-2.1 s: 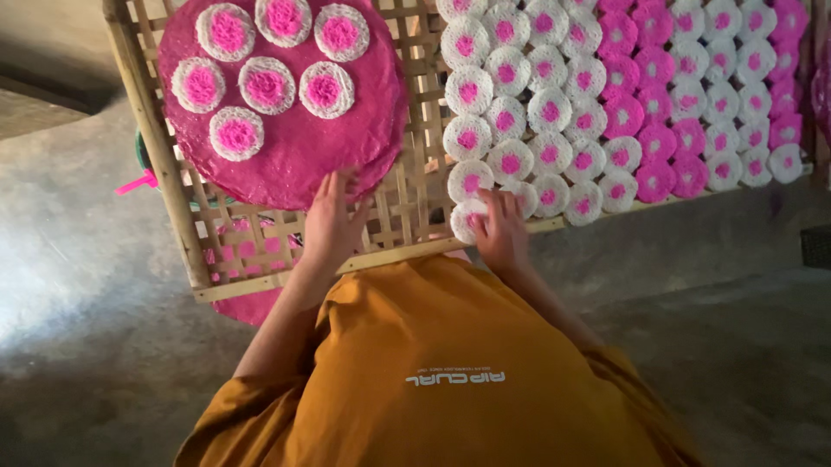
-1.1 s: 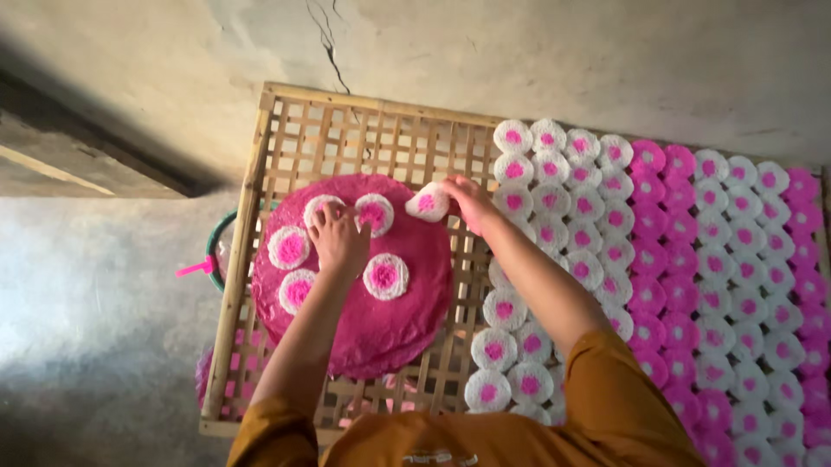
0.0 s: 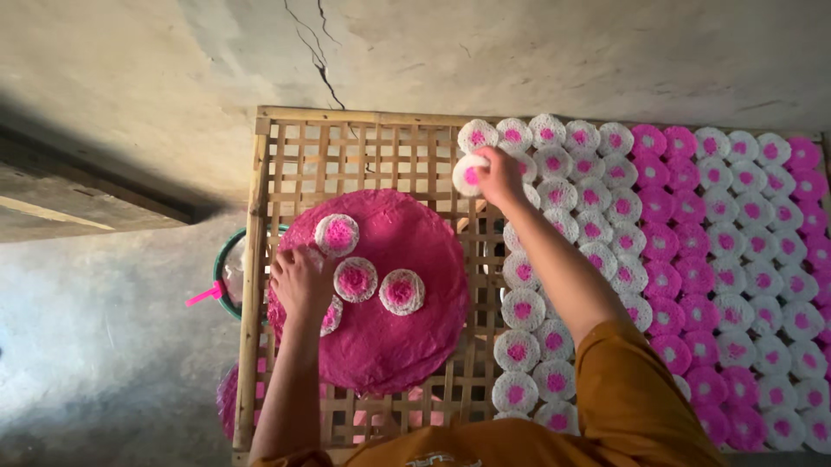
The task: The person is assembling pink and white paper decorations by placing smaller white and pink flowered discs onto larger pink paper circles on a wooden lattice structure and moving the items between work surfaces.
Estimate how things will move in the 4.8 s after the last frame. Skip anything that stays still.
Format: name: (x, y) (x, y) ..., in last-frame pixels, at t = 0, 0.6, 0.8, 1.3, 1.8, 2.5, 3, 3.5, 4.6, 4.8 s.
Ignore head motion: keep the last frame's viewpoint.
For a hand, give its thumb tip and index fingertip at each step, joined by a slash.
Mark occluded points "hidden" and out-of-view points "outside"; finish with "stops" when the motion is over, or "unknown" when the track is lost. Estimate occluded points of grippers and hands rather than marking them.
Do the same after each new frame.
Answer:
white disc with pink center: (471, 174) (490, 173) stops
white disc with pink center: (338, 235) (419, 224) (466, 211) (495, 193) stops
white disc with pink center: (403, 292) (403, 292) (403, 292) (421, 299) (489, 227) (499, 198) stops
white disc with pink center: (355, 279) (355, 279) (355, 279) (355, 279) (355, 279) (462, 267) (486, 248) (500, 228) stops
white disc with pink center: (326, 314) (326, 314) (326, 314) (326, 314) (326, 314) (326, 314) (326, 292) (457, 289) (498, 265) (498, 265)
white disc with pink center: (312, 268) (312, 268) (312, 268) (312, 268) (312, 268) (312, 268) (312, 268) (312, 268) (413, 315) (455, 322)
left hand: (335, 252)/(302, 245) (430, 241)/(419, 231) (418, 299)/(411, 256) (426, 300)/(420, 296) (375, 274)/(357, 245) (418, 288)/(408, 269) (328, 295)/(313, 291) (377, 270)/(365, 254) (404, 317)/(408, 308) (412, 325)/(403, 287)
right hand: (475, 168)/(474, 154) (429, 213)/(423, 205) (465, 205)/(467, 192) (459, 248)/(464, 249) (496, 226)/(496, 206) (459, 268)/(456, 260) (495, 249)/(501, 231) (466, 289)/(465, 284) (414, 313)/(411, 301) (461, 324)/(465, 313)

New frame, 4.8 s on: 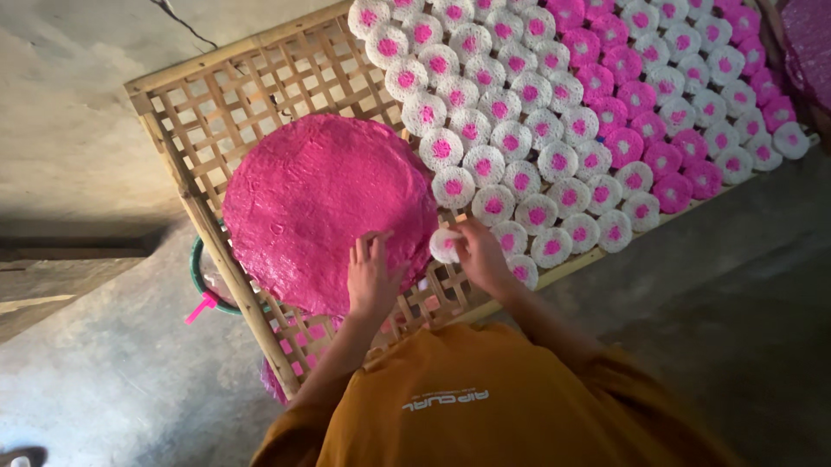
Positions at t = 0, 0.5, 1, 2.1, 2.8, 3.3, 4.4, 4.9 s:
pink round sheet: (328, 214) (351, 200) (378, 196) (641, 122) stops
white disc with pink center: (448, 244) (477, 216) stops
pink disc with white center: hidden hidden hidden (449, 209) (500, 245) (482, 254) stops
pink disc with white center: hidden hidden hidden (384, 244) (384, 238) (499, 263) (492, 280) (492, 280)
pink disc with white center: hidden hidden hidden (418, 129) (418, 129) (418, 129) (392, 135) (365, 84)
pink disc with white center: hidden hidden hidden (306, 157) (306, 157) (306, 157) (306, 157) (270, 184)
left hand: (409, 262)/(387, 232) (383, 232)/(385, 231) (399, 233)/(396, 226) (443, 210)/(444, 218) (372, 247)/(358, 221) (506, 271)/(487, 252) (387, 246)/(374, 233) (317, 177)/(284, 163)
right hand: (454, 243)/(453, 231) (434, 226)/(440, 218) (464, 235)/(457, 240) (551, 210)/(535, 207) (501, 237)/(497, 222) (499, 250)/(486, 250) (398, 158)/(392, 143) (368, 72)/(367, 70)

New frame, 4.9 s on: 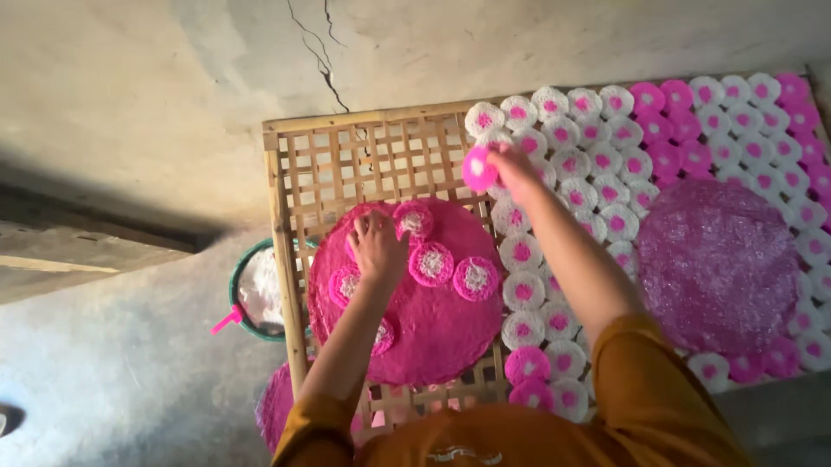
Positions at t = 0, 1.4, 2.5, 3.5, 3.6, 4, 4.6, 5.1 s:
pink disc with white center: (480, 167) (443, 142) stops
pink disc with white center: (365, 226) (413, 126) (405, 146) stops
pink disc with white center: (413, 222) (413, 222) (392, 145) (368, 148) stops
pink disc with white center: (345, 287) (345, 287) (347, 311) (356, 145) (355, 143) (332, 148) stops
pink disc with white center: (379, 336) (379, 336) (379, 336) (379, 336) (367, 350) (377, 343) (406, 214) (348, 152)
left hand: (407, 233)/(383, 211) (354, 260)/(330, 254) (341, 314)/(338, 297) (372, 360)/(355, 328) (373, 364)/(353, 332) (399, 349)/(388, 342) (400, 359)/(389, 337) (398, 356)/(388, 338)
right hand: (484, 157)/(483, 154) (427, 125)/(425, 114) (406, 140)/(398, 126) (374, 143)/(375, 127) (375, 140)/(377, 122) (404, 336)/(418, 343) (412, 204)/(413, 201) (362, 142)/(353, 127)

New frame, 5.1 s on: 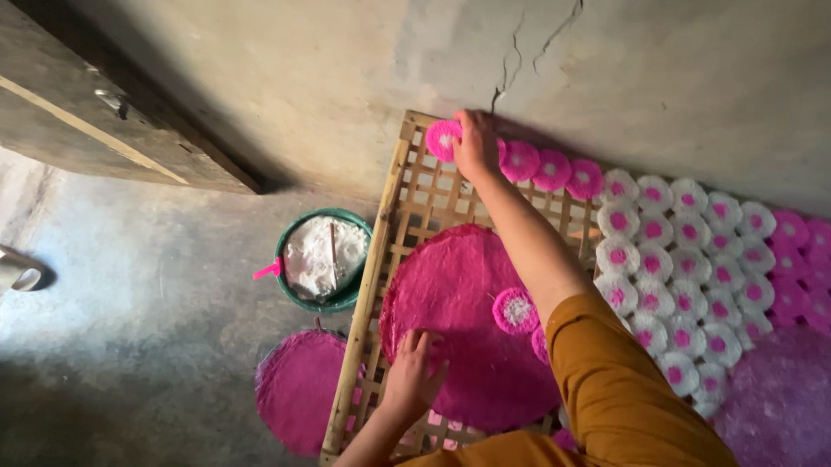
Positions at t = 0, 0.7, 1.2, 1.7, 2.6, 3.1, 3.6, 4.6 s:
pink round sheet: (478, 328) (478, 328) (478, 328) (478, 328) (478, 328) (478, 328) (478, 328) (816, 293)
pink disc with white center: (445, 140) (435, 100) stops
pink disc with white center: (515, 310) (494, 308) (467, 165) (412, 126) (427, 65) stops
pink disc with white center: (541, 342) (541, 342) (541, 342) (547, 319) (555, 281) (564, 152) (584, 134) (584, 134)
left hand: (444, 362)/(438, 341) (448, 359)/(455, 329) (467, 356)/(470, 329) (471, 350)/(473, 322) (501, 308)/(501, 268) (538, 149)/(533, 143) (486, 179)/(481, 159) (393, 224)/(391, 200)
right hand: (459, 134)/(458, 116) (492, 315)/(492, 307) (471, 160)/(474, 141) (421, 127)/(426, 106) (551, 276)/(548, 274) (564, 150)/(568, 142) (535, 204)/(545, 189) outside

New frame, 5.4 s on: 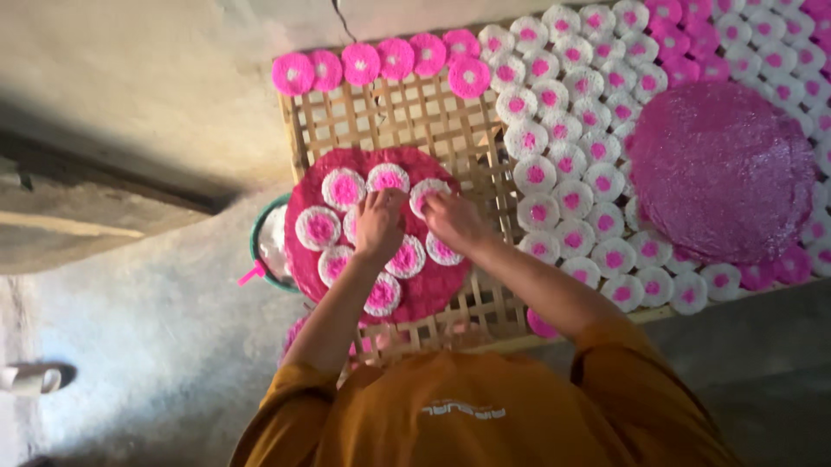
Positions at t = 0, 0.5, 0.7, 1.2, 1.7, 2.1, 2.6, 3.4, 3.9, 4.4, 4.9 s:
white disc with pink center: (430, 198) (428, 209) (446, 170) (467, 126) (482, 91) stops
white disc with pink center: (388, 183) (388, 183) (388, 183) (385, 194) (381, 205) (422, 193) (452, 154) (490, 127) stops
white disc with pink center: (343, 189) (343, 189) (343, 189) (343, 189) (343, 189) (343, 189) (327, 194) (476, 181) (497, 156) stops
white disc with pink center: (445, 245) (445, 245) (445, 245) (445, 245) (445, 245) (445, 245) (445, 245) (445, 245) (455, 272) (484, 202) (497, 195)
white disc with pink center: (355, 226) (355, 226) (355, 226) (355, 226) (355, 226) (355, 226) (355, 226) (355, 226) (355, 226) (355, 226) (397, 213)
left hand: (402, 218)/(408, 195) (419, 198)/(416, 184) (435, 161)/(431, 155) (406, 155)/(396, 139) (378, 202)/(365, 195) (384, 207)/(371, 194) (326, 205)/(303, 196) (435, 283)/(424, 258) (455, 286)/(448, 268) (393, 218)/(383, 188) (408, 215)/(402, 209)
right hand: (424, 220)/(425, 211) (435, 198)/(440, 186) (453, 164)/(459, 148) (477, 129)/(482, 102) (402, 213)/(399, 211) (428, 186)/(425, 180) (457, 152)/(456, 131) (483, 176)/(487, 165) (478, 258)/(477, 261) (495, 203)/(495, 194) (480, 212)/(487, 199)

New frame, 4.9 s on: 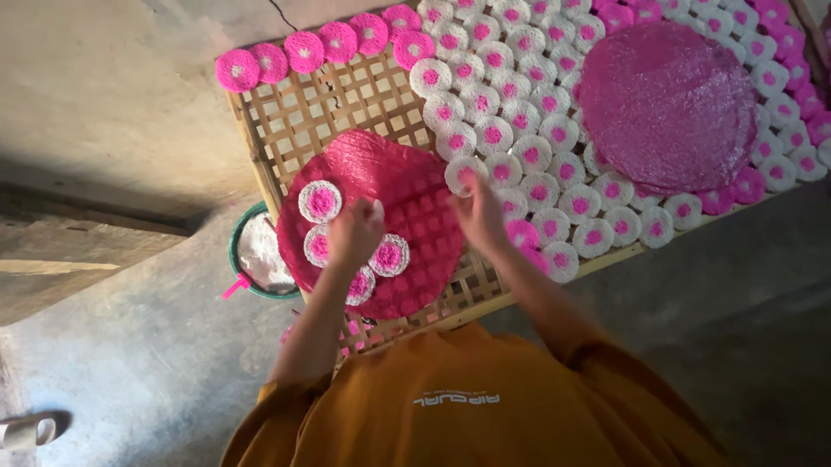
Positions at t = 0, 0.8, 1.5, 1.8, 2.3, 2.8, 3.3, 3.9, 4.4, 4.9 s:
dark pink translucent round sheet: (371, 223) (371, 223) (371, 223) (371, 223) (371, 223) (401, 232) (342, 237) (299, 247) (289, 186) (263, 212)
white disc with pink center: (373, 213) (477, 215) (497, 204) (497, 204) (497, 204) (497, 204) hidden hidden hidden hidden
white disc with pink center: (388, 256) (399, 263) (494, 239) (494, 237) (494, 237) (494, 237) (494, 237) (494, 237) hidden hidden
white disc with pink center: (356, 284) (356, 284) (378, 283) (390, 285) (493, 280) (487, 284) (487, 284) (487, 284) hidden hidden
white disc with pink center: (319, 201) (319, 201) (319, 201) (319, 201) (319, 201) (344, 214) (341, 182) (327, 90) (327, 45) (327, 45)
white disc with pink center: (321, 245) (321, 245) (321, 245) (321, 245) (321, 245) (362, 263) (292, 261) (227, 264) (289, 142) (343, 60)
left hand: (382, 216)/(374, 212) (397, 267)/(391, 257) (378, 293)/(361, 260) (398, 293)/(393, 284) (362, 269)/(339, 252) (322, 243)/(317, 231) (263, 245)/(266, 228) (238, 286)/(241, 281) (242, 205)/(247, 194) (202, 267)/(207, 258)
right hand: (452, 198)/(457, 184) (476, 214)/(487, 196) (506, 238)/(508, 222) (493, 251)/(498, 233) (503, 281)/(503, 268) (474, 258)/(482, 233) (366, 171)/(360, 167) (345, 87)/(342, 68) (324, 148)/(330, 140) (364, 72)/(360, 51)

